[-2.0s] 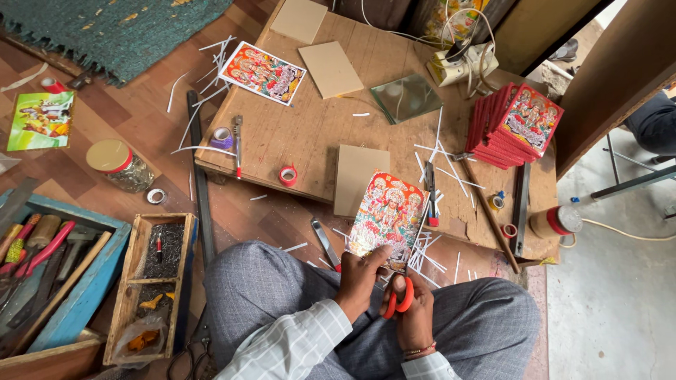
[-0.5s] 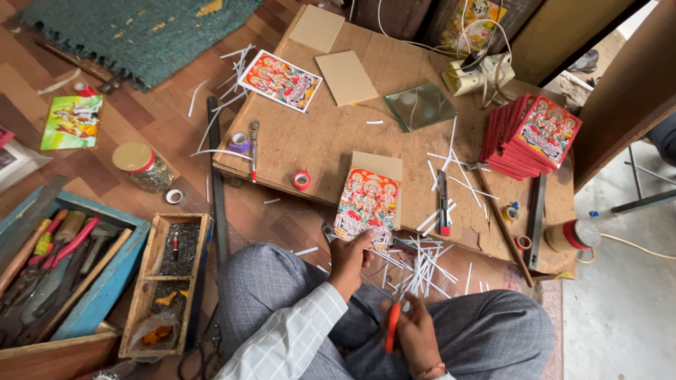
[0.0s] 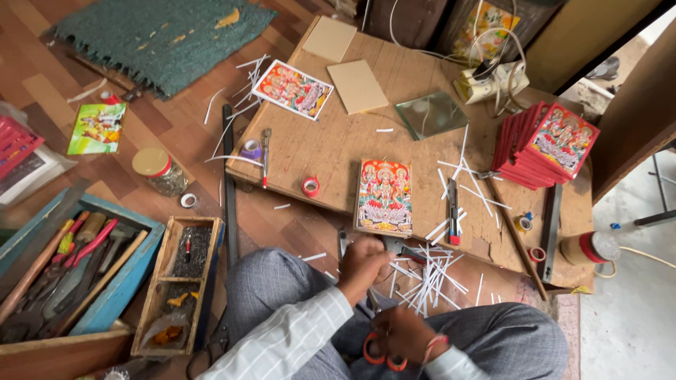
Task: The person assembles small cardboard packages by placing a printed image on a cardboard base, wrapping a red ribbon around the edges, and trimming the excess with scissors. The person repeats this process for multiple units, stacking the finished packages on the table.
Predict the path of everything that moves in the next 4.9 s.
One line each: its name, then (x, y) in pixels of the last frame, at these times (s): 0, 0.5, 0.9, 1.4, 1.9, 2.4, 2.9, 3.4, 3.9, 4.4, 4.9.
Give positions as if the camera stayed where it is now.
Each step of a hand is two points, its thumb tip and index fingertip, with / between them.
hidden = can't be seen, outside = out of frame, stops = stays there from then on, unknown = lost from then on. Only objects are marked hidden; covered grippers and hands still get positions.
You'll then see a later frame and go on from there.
left hand: (390, 252)/(381, 246) (366, 229)/(367, 209) (363, 223)/(364, 203) (362, 226)/(362, 209) (361, 226)/(362, 209) (362, 229)/(362, 212) (362, 223)/(361, 212) (360, 219)/(363, 204) (360, 220)/(362, 205) (360, 214)/(358, 203) (364, 206)/(351, 185)
right hand: (379, 340)/(384, 333) (402, 232)/(406, 222) (402, 232)/(406, 222) (399, 232)/(401, 224) (397, 233)/(401, 224) (397, 234)/(401, 228) (402, 183)/(402, 154) (402, 186)/(399, 163) (402, 185)/(404, 161) (411, 135)/(415, 125) (440, 131)/(434, 122)

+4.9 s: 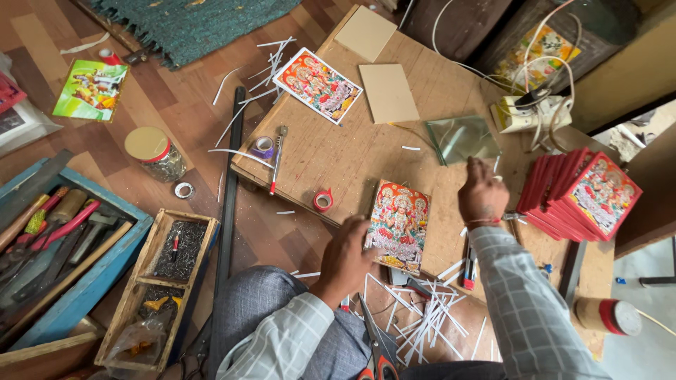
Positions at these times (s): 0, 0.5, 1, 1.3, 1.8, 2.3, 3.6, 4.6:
trimmed deity picture print: (398, 225) (398, 225) (397, 229) (397, 229) (397, 230) (398, 229) (398, 238) (394, 239)
clear glass pane: (465, 142) (418, 248) (398, 230) (398, 230) (398, 231) (399, 229) (399, 239) (394, 240)
left hand: (378, 248)/(367, 222) (365, 218)/(378, 213) (373, 235)/(373, 213) (366, 236)/(371, 219) (378, 269)/(377, 231) (383, 261)/(374, 227) (368, 259)/(366, 228) (363, 269)/(367, 248)
right hand: (475, 172)/(470, 160) (460, 263)/(445, 251) (414, 278)/(425, 260) (412, 279)/(421, 263) (409, 281)/(418, 259) (406, 281)/(426, 257) (433, 285)/(445, 259) (428, 278)/(430, 265)

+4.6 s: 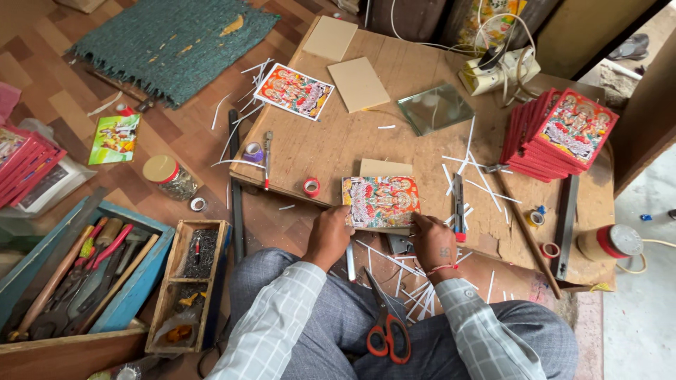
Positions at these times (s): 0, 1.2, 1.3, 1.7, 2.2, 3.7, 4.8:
red ribbon tape roll: (311, 187) (378, 240) (379, 242) (374, 247) (338, 244) hidden hidden
left hand: (350, 227)/(350, 208) (372, 252)/(376, 247) (373, 255)/(377, 249) (375, 256)/(365, 257) (352, 244)/(337, 246) (346, 235)/(335, 233) (346, 225)/(339, 227)
right hand: (413, 227)/(413, 215) (409, 237)/(395, 232) (405, 240)/(391, 238) (389, 248)/(385, 249) (420, 235)/(421, 239) (422, 229)/(424, 231) (421, 224)/(424, 229)

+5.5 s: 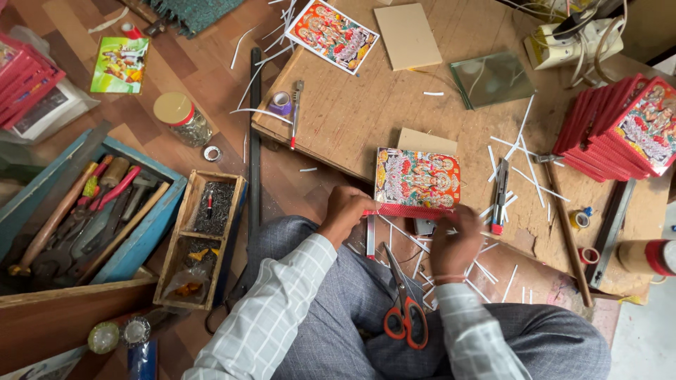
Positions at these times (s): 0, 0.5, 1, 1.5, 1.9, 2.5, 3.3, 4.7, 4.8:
trimmed deity picture print: (417, 179) (417, 179) (419, 182) (441, 194) (436, 169) (437, 170) (437, 174) (436, 172) (458, 186)
clear glass pane: (417, 179) (417, 179) (419, 182) (441, 194) (436, 169) (437, 170) (437, 174) (436, 172) (458, 186)
left hand: (378, 203)/(372, 206) (377, 203)/(371, 206) (380, 208)/(376, 210) (424, 238)/(424, 238) (418, 166)/(401, 131) (417, 150)/(416, 140) (412, 143)/(411, 149) (430, 167)/(450, 151) (446, 173)/(463, 159)
right hand: (448, 217)/(444, 213) (428, 235)/(420, 207) (449, 228)/(456, 219) (443, 219)/(440, 222) (473, 186)/(472, 180) (466, 183)/(471, 172) (487, 176)/(486, 181) (446, 177)/(459, 152) (489, 184)/(512, 165)

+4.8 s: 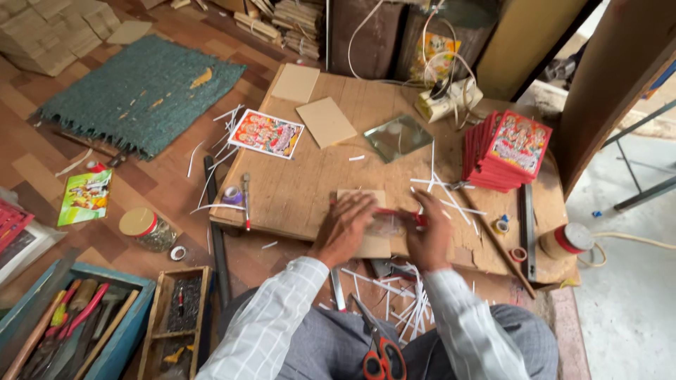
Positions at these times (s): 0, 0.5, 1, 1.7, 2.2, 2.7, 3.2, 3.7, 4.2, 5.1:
trimmed deity picture print: (389, 223) (354, 217) (403, 235) (363, 223) (374, 224) (378, 236) (368, 236) (370, 230) stops
clear glass pane: (389, 223) (354, 217) (403, 235) (363, 223) (374, 224) (378, 236) (368, 236) (370, 230) stops
left hand: (368, 214)/(376, 200) (415, 219)/(414, 213) (411, 218)/(411, 210) (346, 207)/(350, 203) unknown
right hand: (404, 214)/(415, 196) (430, 216)/(425, 215) (417, 216)/(419, 212) (414, 214)/(430, 207) (397, 219)/(394, 217) (393, 261)/(392, 261) (392, 257)/(388, 258) (394, 253)/(390, 254) (394, 254)/(390, 257) (399, 253)/(393, 255)

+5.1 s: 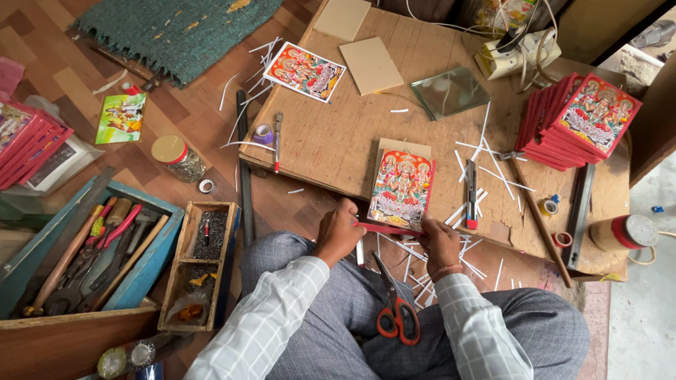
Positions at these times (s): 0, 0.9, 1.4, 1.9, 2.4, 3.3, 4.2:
trimmed deity picture print: (400, 190) (400, 190) (400, 190) (400, 190) (400, 191) (431, 189) (410, 195)
clear glass pane: (400, 190) (400, 190) (400, 190) (400, 190) (400, 191) (431, 189) (410, 195)
left hand: (365, 227)/(355, 218) (369, 217)/(364, 219) (368, 216)/(363, 217) (370, 215)/(364, 217) (371, 219)/(367, 221) (393, 215)/(384, 205) (393, 191)/(389, 180)
right hand: (430, 218)/(423, 219) (420, 232)/(423, 229) (419, 231)/(421, 228) (419, 231)/(421, 228) (428, 226)/(429, 224) (428, 227)/(427, 224) (442, 204)/(436, 197)

